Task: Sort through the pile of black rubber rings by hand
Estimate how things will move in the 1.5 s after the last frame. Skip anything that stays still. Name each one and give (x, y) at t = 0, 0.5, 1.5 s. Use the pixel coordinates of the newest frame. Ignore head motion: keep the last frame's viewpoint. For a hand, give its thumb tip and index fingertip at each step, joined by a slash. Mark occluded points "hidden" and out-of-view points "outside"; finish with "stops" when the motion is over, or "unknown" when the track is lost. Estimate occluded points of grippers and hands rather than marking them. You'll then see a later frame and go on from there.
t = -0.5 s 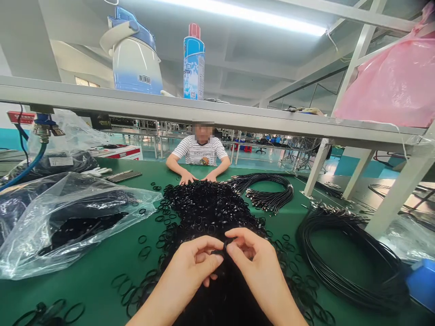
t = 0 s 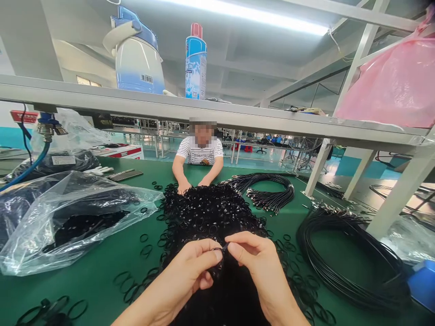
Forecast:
right hand: (230, 247)/(226, 243) (229, 251)/(229, 252) (223, 253)/(221, 253)

